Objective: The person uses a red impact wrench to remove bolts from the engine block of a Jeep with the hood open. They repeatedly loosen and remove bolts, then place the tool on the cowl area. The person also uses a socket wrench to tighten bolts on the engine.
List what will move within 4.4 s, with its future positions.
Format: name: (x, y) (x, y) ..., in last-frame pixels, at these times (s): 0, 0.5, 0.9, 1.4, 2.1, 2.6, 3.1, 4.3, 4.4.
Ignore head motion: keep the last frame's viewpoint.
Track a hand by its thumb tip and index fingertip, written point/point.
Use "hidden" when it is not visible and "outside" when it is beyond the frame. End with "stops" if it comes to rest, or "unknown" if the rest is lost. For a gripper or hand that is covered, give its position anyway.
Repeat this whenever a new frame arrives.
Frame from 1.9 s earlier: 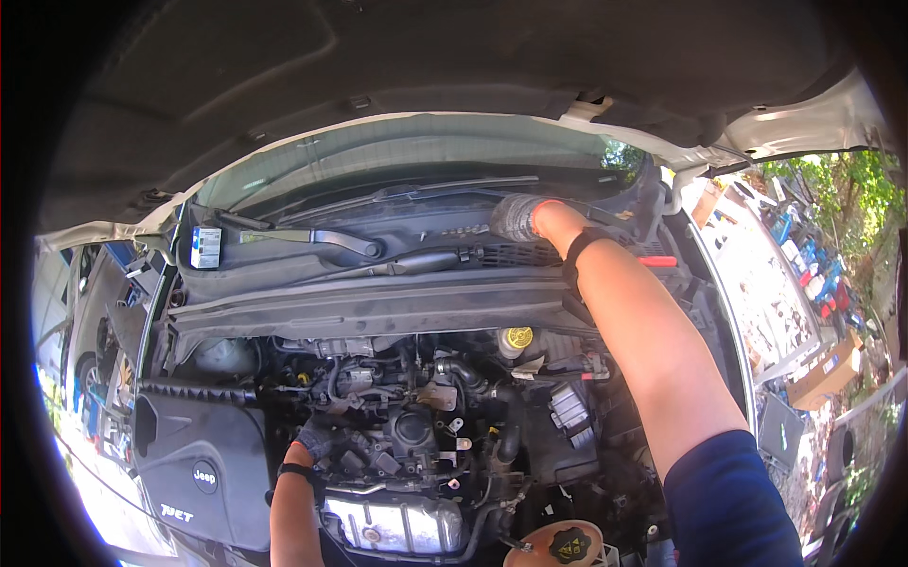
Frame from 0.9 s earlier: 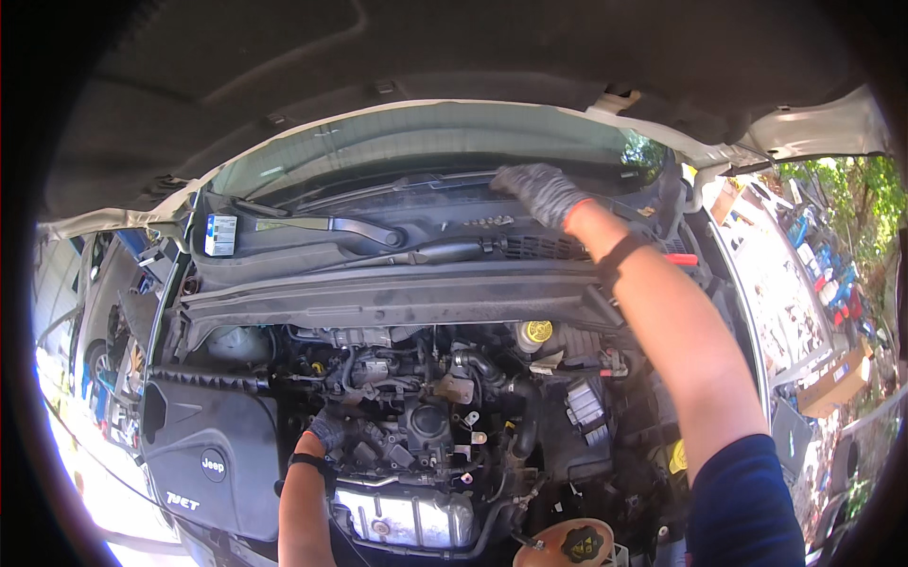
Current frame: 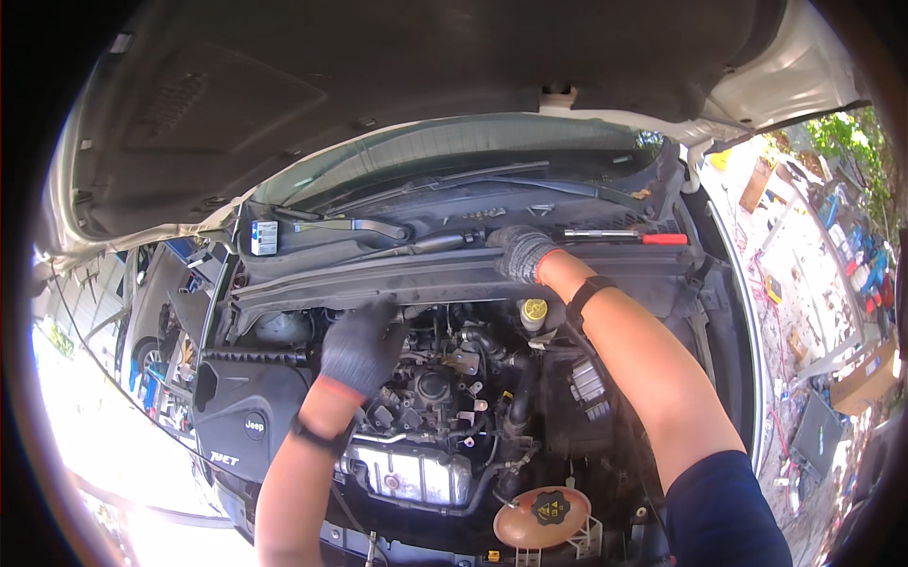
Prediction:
left hand: (403, 324)/(397, 308) (454, 217)/(447, 193) (426, 248)/(422, 222) (408, 254)/(409, 226) (419, 416)/(421, 409) (533, 248)/(520, 242) (530, 233)/(517, 232) (515, 242)/(502, 242) (494, 247)/(487, 246)
right hand: (498, 266)/(490, 244) (490, 259)/(476, 243) (504, 264)/(505, 252) (537, 238)/(522, 217) (653, 255)/(636, 236) (633, 245)/(634, 242) (651, 244)/(647, 236) (665, 239)/(658, 221) (663, 228)/(656, 209)

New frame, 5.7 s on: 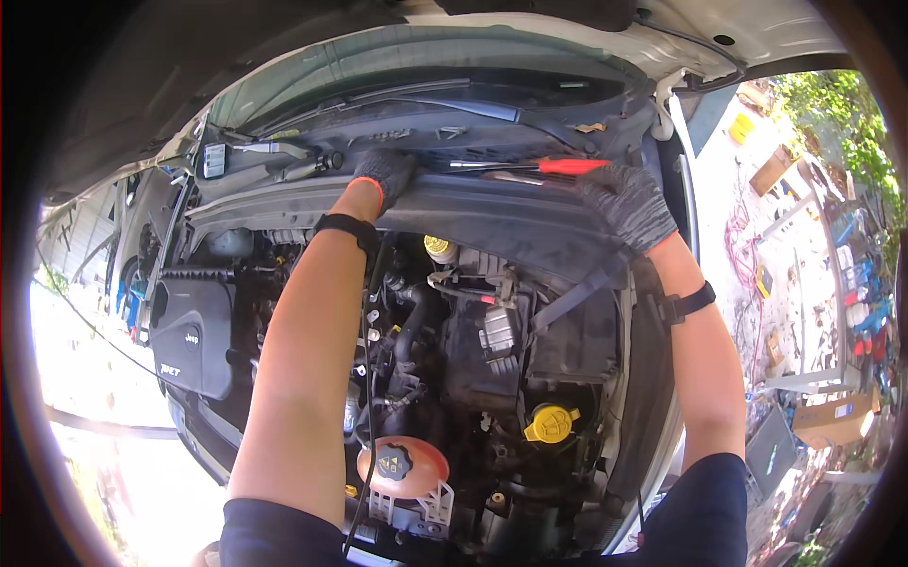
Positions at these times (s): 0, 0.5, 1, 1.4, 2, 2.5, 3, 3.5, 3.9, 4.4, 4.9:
long chrome wrench with red handle: (525, 166) (529, 187) (529, 187) (529, 187) hidden hidden hidden hidden hidden hidden hidden
hook pick with red and black handle: hidden (559, 127) (382, 322) (339, 364) (313, 319) (301, 295) (293, 298) stops
left hand: (405, 163)/(400, 167) (379, 125)/(359, 129) (196, 407)/(203, 388) (258, 363)/(259, 357) (308, 300)/(315, 292) (299, 299)/(311, 294) (300, 305)/(312, 298) (308, 298)/(317, 287) (300, 301)/(311, 296) stops
right hand: (576, 193)/(579, 182) (616, 174)/(602, 150) (451, 349)/(414, 328) (375, 389)/(348, 370) (312, 283)/(311, 280) (298, 278)/(300, 272) (292, 284)/(294, 276) stops

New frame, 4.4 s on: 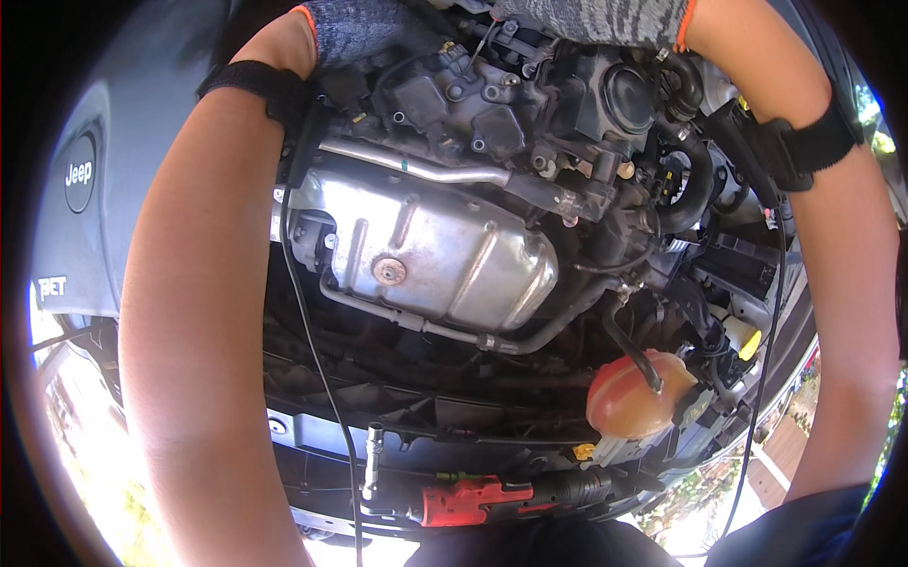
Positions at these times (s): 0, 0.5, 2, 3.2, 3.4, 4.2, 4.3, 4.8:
hook pick with red and black handle: (488, 34) (485, 38) (483, 30) (474, 43) (466, 46) (448, 25) (434, 26) (474, 14)
left hand: (418, 48)/(440, 46) (412, 44)/(441, 44) (439, 32)/(461, 17) (407, 45)/(419, 36) (409, 40)/(416, 35) (379, 55)/(405, 42) (373, 53)/(396, 40) (428, 78)/(435, 57)
right hand: (526, 1)/outside outside outside outside outside outside outside outside

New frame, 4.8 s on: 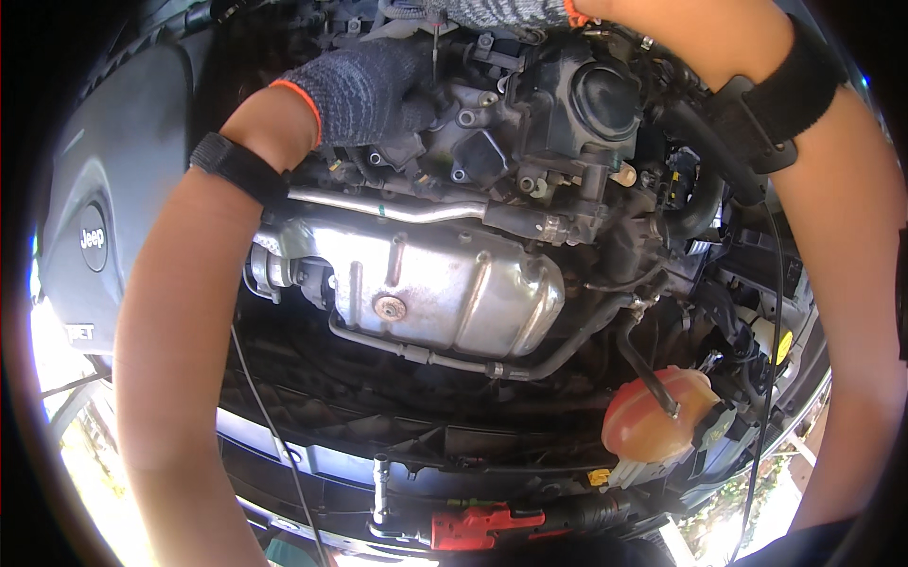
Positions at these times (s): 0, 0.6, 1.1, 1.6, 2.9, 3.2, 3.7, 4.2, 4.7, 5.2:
hook pick with red and black handle: (436, 43) (437, 46) (438, 38) (719, 175) (761, 415) (765, 479) (888, 246) hidden hidden hidden
red cordless ratchet: (482, 526) (482, 526) (482, 526) (482, 526) (482, 526) (482, 526) (482, 526) (482, 526) (482, 526) (481, 493)
left hand: (411, 111)/(417, 88) (419, 110)/(424, 61) (405, 101)/(412, 61) (344, 90)/(338, 49) (256, 503)/(262, 487) (244, 480)/(252, 457) (244, 462)/(245, 443) (254, 499)/(252, 487) (244, 482)/(242, 464) (239, 471)/(232, 448)
right hand: (429, 1)/outside (442, 0)/outside outside (769, 241)/(771, 172) (761, 455)/(776, 426) (757, 505)/(773, 487) (882, 289)/(891, 262) (848, 116)/(853, 101) (687, 478)/(699, 450) (566, 483)/(553, 457)

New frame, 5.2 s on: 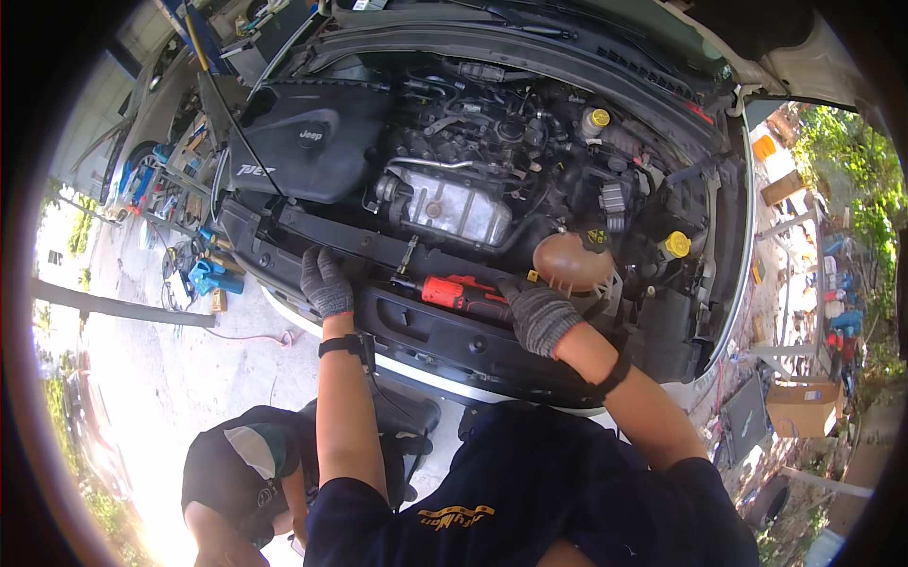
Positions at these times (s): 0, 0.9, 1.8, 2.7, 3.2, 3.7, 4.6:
red cordless ratchet: (458, 295) (592, 360) hidden hidden hidden hidden hidden
chrome socket: (413, 241) (509, 280) (720, 470) hidden hidden hidden hidden
left hand: (323, 251)/(324, 246) (490, 294)/(498, 272) (694, 431)/(730, 419) (613, 71)/(611, 65) (632, 67)/(627, 61) (651, 130)/(668, 122) (652, 471)/(692, 452)
right hand: (519, 318)/(506, 285) (594, 427)/(572, 382) (695, 529)/(708, 512) (807, 375)/(800, 380) (808, 350)/(802, 358) (798, 373)/(789, 385) (669, 510)/(670, 495)

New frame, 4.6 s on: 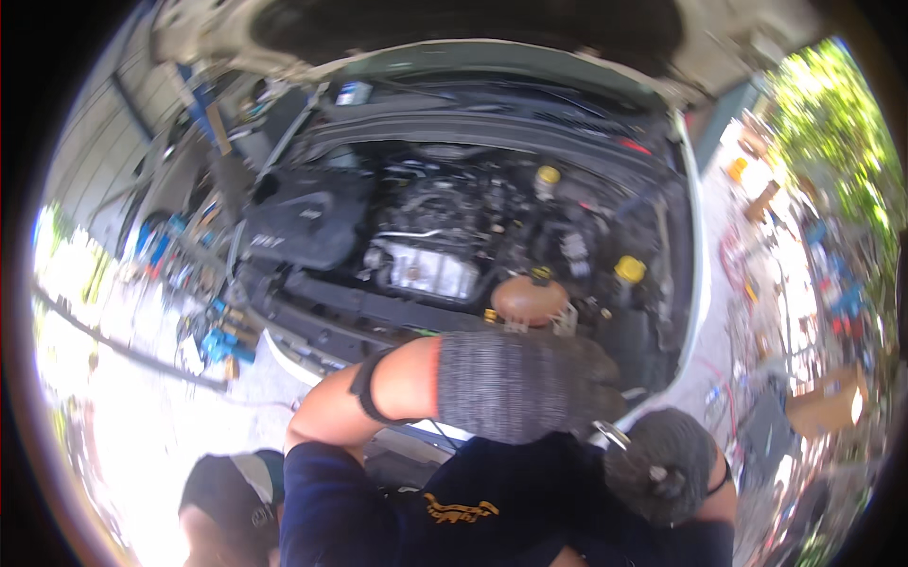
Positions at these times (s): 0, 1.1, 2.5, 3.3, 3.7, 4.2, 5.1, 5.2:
red cordless ratchet: hidden (543, 336) (533, 212) (532, 229) (548, 242) (557, 249) (564, 262) (565, 264)
chrome socket: (602, 428) (454, 286) (463, 207) (475, 211) (495, 210) (506, 214) (525, 222) (523, 224)
left hand: (565, 435)/(603, 412) (436, 286)/(448, 275) (454, 192)/(447, 177) (469, 209)/(462, 192) (464, 193)/(432, 177) (450, 190)/(423, 176) stops
right hand: (620, 494)/(618, 478) (551, 406)/(534, 354) (528, 253)/(535, 236) (524, 263)/(530, 247) (540, 272)/(547, 252) (547, 277)/(555, 265) (557, 286)/(565, 274) (558, 289)/(567, 277)

